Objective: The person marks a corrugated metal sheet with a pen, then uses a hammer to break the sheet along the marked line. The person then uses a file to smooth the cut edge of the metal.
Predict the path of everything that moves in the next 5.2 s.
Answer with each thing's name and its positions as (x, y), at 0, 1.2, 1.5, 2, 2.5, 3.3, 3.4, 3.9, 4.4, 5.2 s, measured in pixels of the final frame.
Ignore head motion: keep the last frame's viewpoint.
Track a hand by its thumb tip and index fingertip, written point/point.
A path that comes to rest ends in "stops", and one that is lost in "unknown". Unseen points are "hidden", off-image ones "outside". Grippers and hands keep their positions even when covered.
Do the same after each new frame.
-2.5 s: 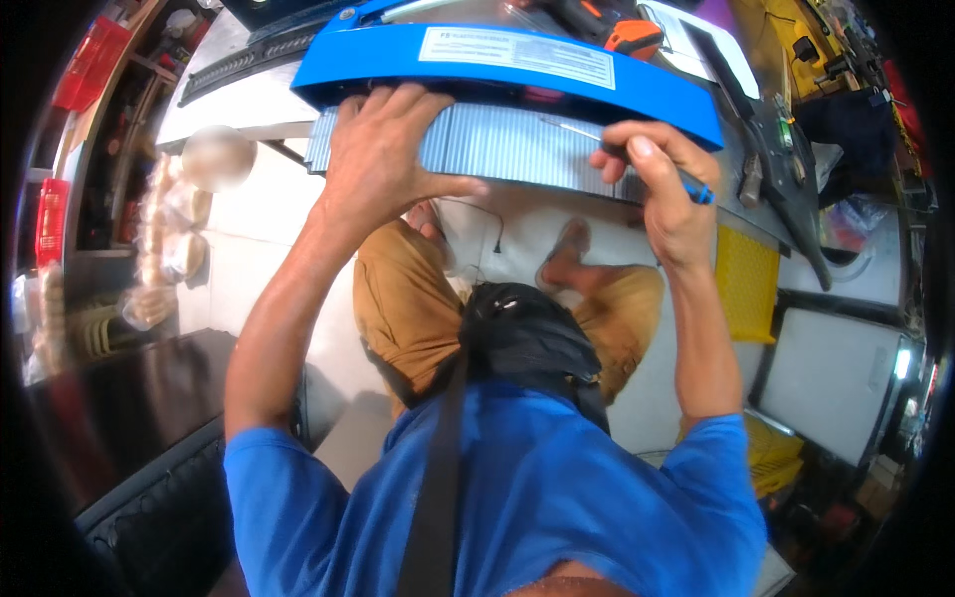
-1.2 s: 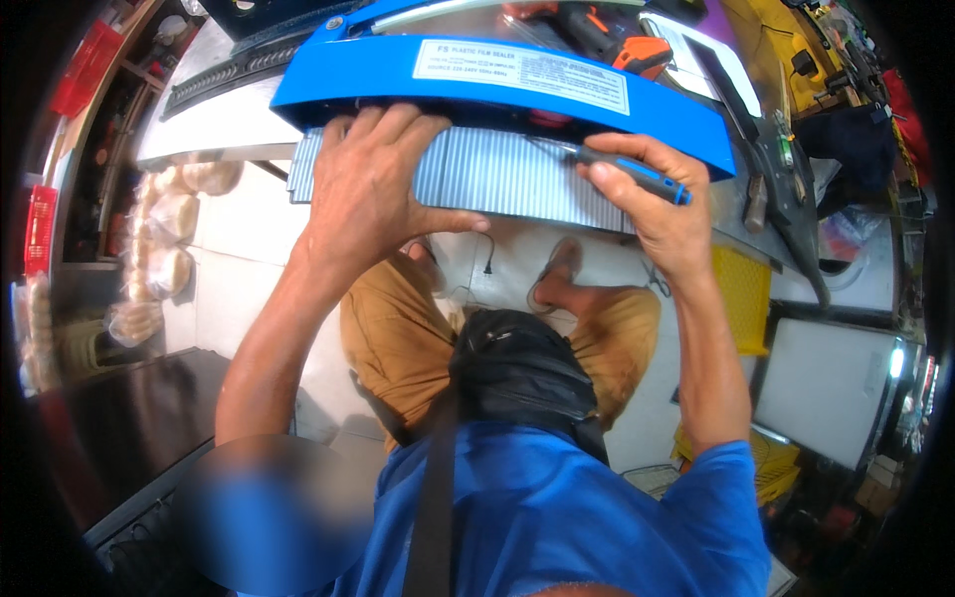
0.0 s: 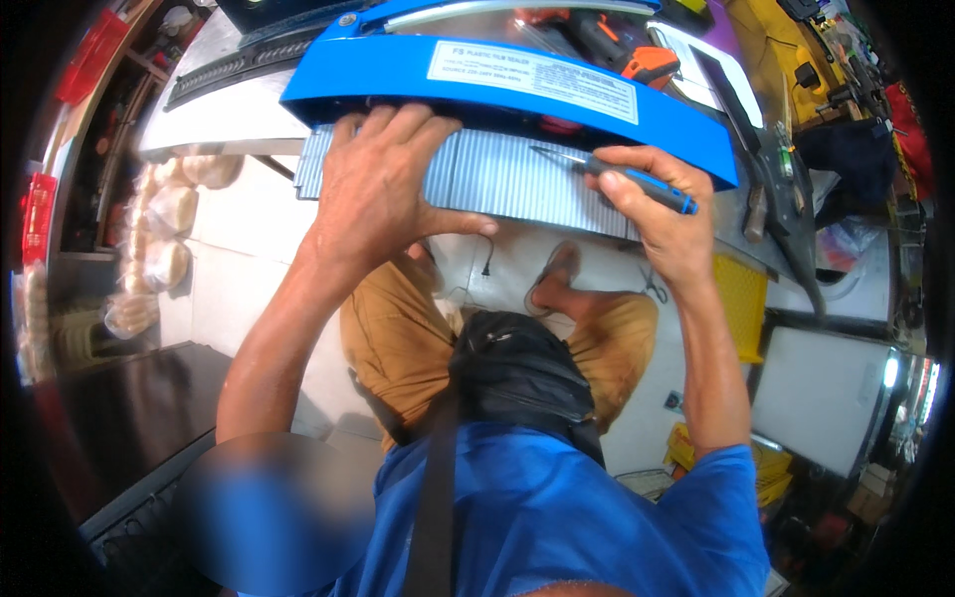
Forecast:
blue and black screwdriver: (627, 178) (653, 189) (664, 186) (663, 188) (661, 190) (665, 194) (665, 201) (666, 202) (666, 208) (629, 186)
right hand: (601, 179)/(596, 160) (634, 188)/(628, 168) (645, 187)/(638, 167) (647, 191)/(638, 170) (645, 194)/(636, 173) (649, 195)/(641, 176) (649, 203)/(640, 185) (651, 204)/(640, 185) (650, 212)/(640, 193) (607, 189)/(598, 169)

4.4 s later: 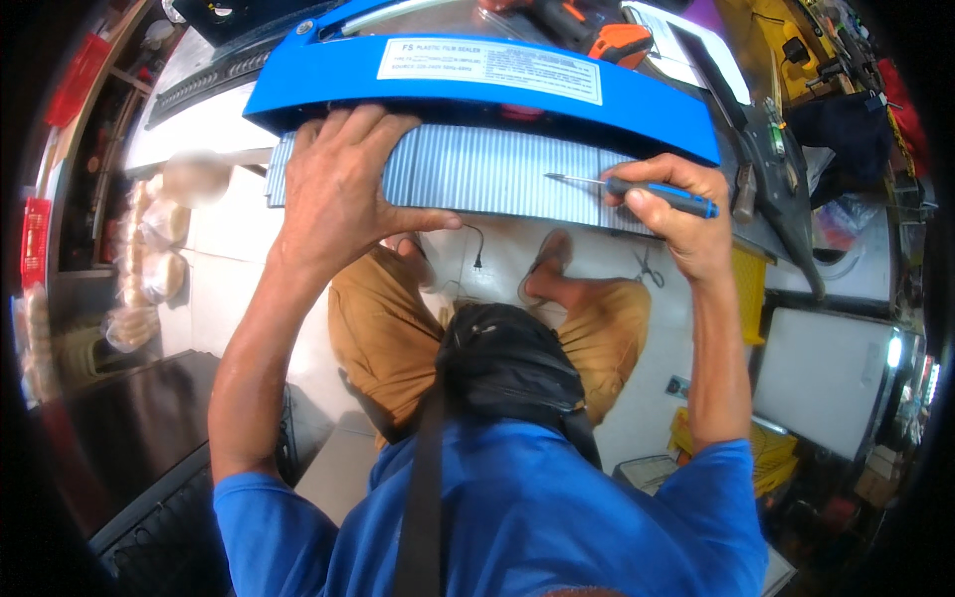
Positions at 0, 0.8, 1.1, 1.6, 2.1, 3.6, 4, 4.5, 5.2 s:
grey corrugated sheet: (460, 169) (442, 169) (441, 165) (440, 165) (447, 170) (491, 150) (485, 146) (479, 152) (464, 153)
blue and black screwdriver: (643, 191) (601, 170) (600, 176) (597, 177) (610, 181) (694, 192) (693, 184) (679, 197) (677, 223)
left hand: (446, 232)/(408, 125) (449, 234)/(411, 122) (451, 235)/(414, 123) (448, 233)/(411, 122) (453, 234)/(411, 121) (398, 165)/(395, 127) (405, 154)/(402, 95) (453, 99)/(452, 25) (475, 125)/(470, 30)
right hand: (626, 196)/(615, 177) (576, 175)/(567, 154) (581, 182)/(571, 159) (578, 185)/(569, 161) (594, 192)/(578, 162) (643, 193)/(686, 174) (641, 185)/(683, 164) (638, 205)/(670, 184) (640, 213)/(670, 216)

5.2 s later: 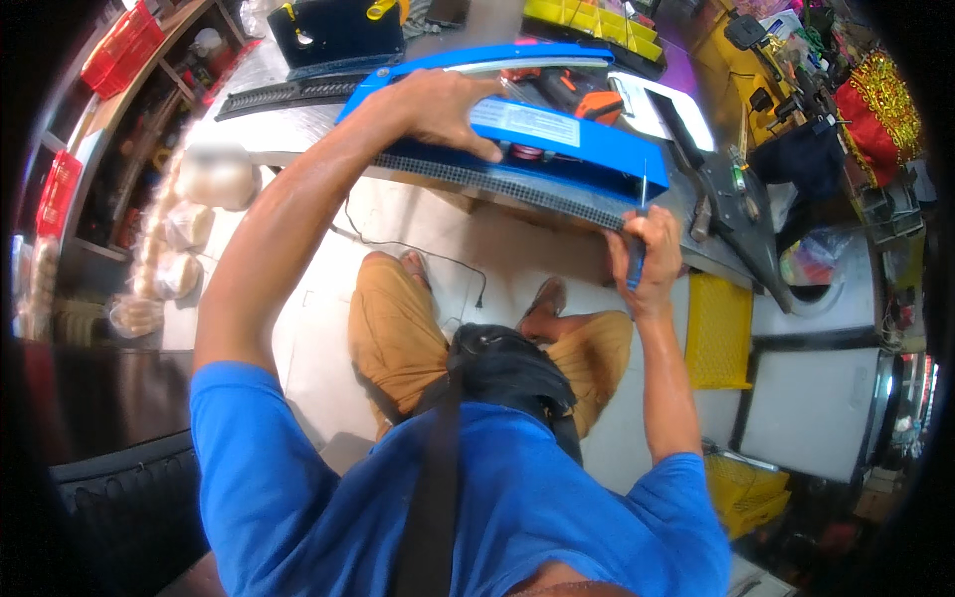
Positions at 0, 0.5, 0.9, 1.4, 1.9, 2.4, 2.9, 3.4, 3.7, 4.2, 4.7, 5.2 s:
grey corrugated sheet: (485, 182) (504, 318) (407, 279) (372, 278) (383, 248) (392, 215) (407, 201) (399, 170) (407, 106) (488, 99) (476, 105) (411, 192)
blue and black screwdriver: (639, 236) (671, 335) (602, 307) (546, 289) (565, 210) (549, 108) (535, 97) outside hidden hidden hidden outside
blue plastic film sealer: (507, 125) (507, 128) (507, 128) (507, 128) (507, 128) (489, 120) (480, 113) (534, 46) (603, 72) (662, 158) (636, 115) (465, 40)
left hand: (494, 164)/(495, 95) (392, 213)/(397, 147) (317, 301)/(363, 231) (313, 289)/(356, 215) (353, 257)/(407, 205) (403, 229)/(422, 187) (423, 229)/(445, 178) (425, 233)/(470, 163) (409, 122)/(471, 79) (507, 128)/(530, 87) (492, 161)/(510, 112) (428, 229)/(470, 182)
right hand: (612, 232)/(631, 228) (635, 343)/(661, 332) (563, 322)/(593, 308) (510, 358)/(531, 297) (528, 248)/(540, 204) (522, 167)/(528, 102) (530, 157)/(521, 92) (550, 5)/outside (675, 77)/(646, 97) (690, 237)/(637, 171) (724, 111)/(638, 84) outside

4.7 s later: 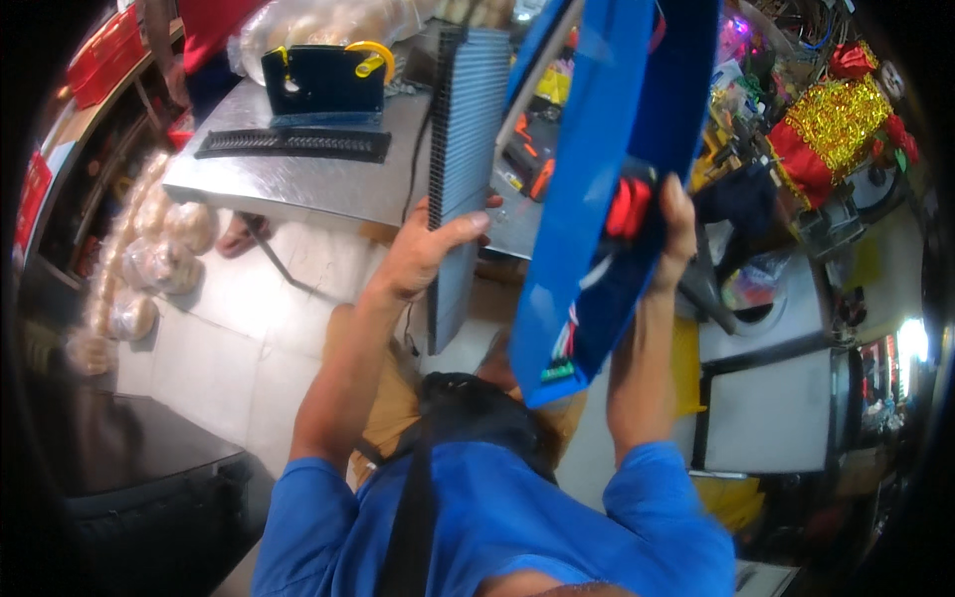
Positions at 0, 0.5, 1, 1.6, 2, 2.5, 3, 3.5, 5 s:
grey corrugated sheet: (463, 172) (402, 249) (330, 256) (381, 247) (398, 261) (391, 271) (403, 259) (412, 244) (416, 412)
blue and black screwdriver: hidden (523, 74) (425, 103) (453, 120) (454, 152) (450, 158) (466, 146) (521, 151) (519, 446)
blue plastic film sealer: (604, 187) (468, 116) (375, 177) (409, 163) (417, 175) (419, 179) (426, 165) (444, 171) (444, 171)
left hand: (479, 224)/(488, 178) (423, 284)/(452, 241) (361, 280)/(395, 216) (407, 265)/(426, 232) (407, 258)/(436, 237) (321, 272)/(403, 229) (337, 262)/(409, 212) (344, 247)/(421, 197) (432, 413)/(434, 382)
right hand: (674, 180)/(605, 158) (468, 77)/(494, 51) (382, 163)/(408, 104) (442, 178)/(436, 118) (451, 202)/(442, 148) (446, 197)/(441, 145) (455, 184)/(456, 134) (495, 206)/(532, 116) (488, 442)/(485, 429)

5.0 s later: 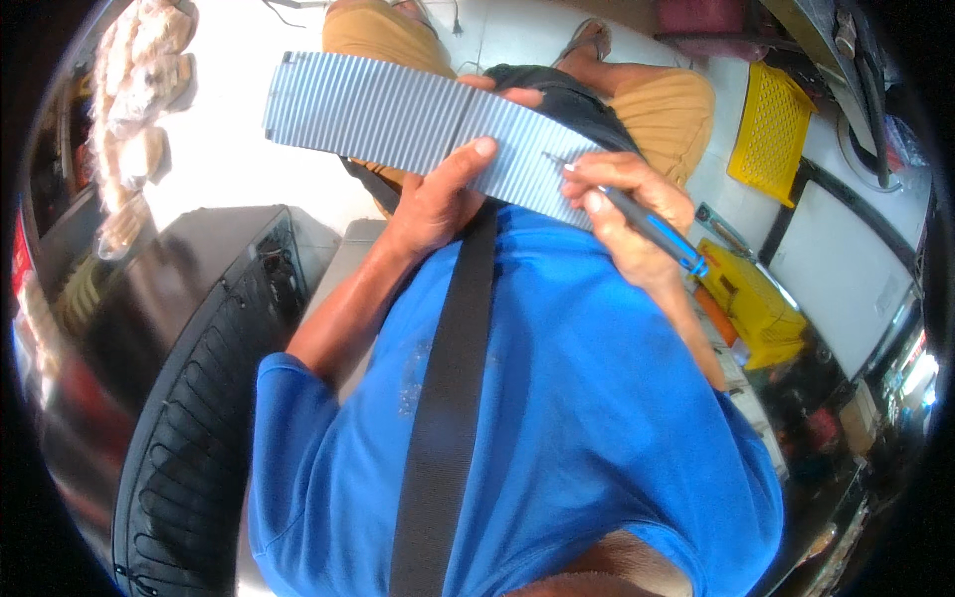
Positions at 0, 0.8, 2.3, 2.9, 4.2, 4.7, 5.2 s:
grey corrugated sheet: (463, 134) (461, 134) (461, 135) (461, 69) outside stops
blue and black screwdriver: (634, 213) (629, 212) (620, 222) (668, 178) (679, 69) (674, 45) (669, 38)
left hand: (491, 138)/(495, 81) (494, 141)/(494, 90) (491, 148)/(497, 116) (448, 61)/(510, 26) (404, 16)/(544, 13) (406, 41)/(548, 35) (406, 41)/(544, 35)
right hand: (583, 194)/(583, 171) (572, 196)/(570, 183) (558, 218)/(564, 208) (617, 153)/(611, 143) (609, 50)/(592, 13) (595, 39)/(590, 19) (584, 30)/(584, 19)

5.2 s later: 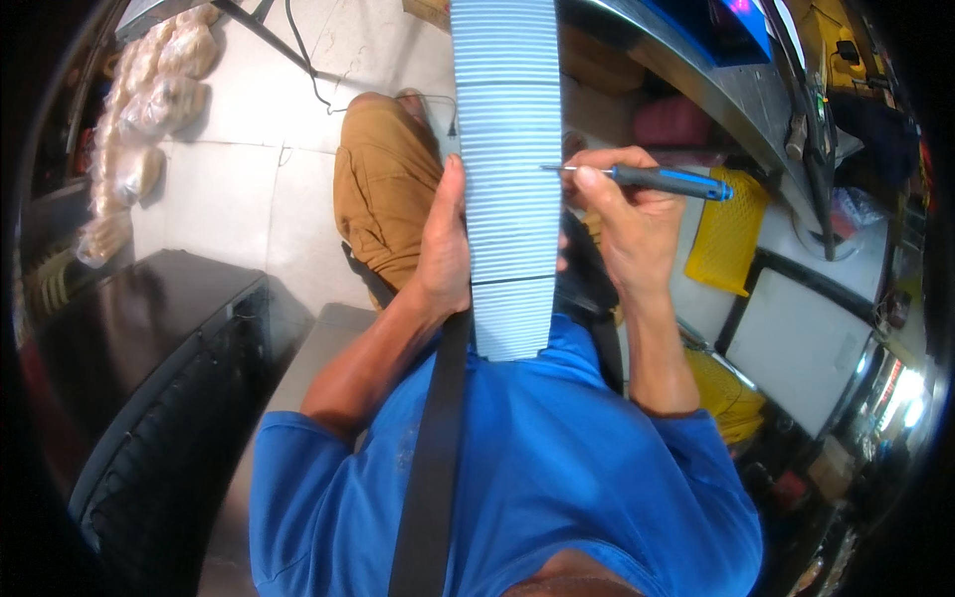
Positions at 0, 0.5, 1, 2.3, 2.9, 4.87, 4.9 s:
blue and black screwdriver: (645, 178) (643, 178) (645, 181) (643, 165) (645, 171) (651, 197) (652, 198)
right hand: (582, 171)/(582, 159) (567, 175)/(581, 168) (581, 169)/(595, 173) (584, 156)/(588, 153) (586, 162)/(590, 160) (583, 182)/(593, 179) (583, 184)/(593, 180)

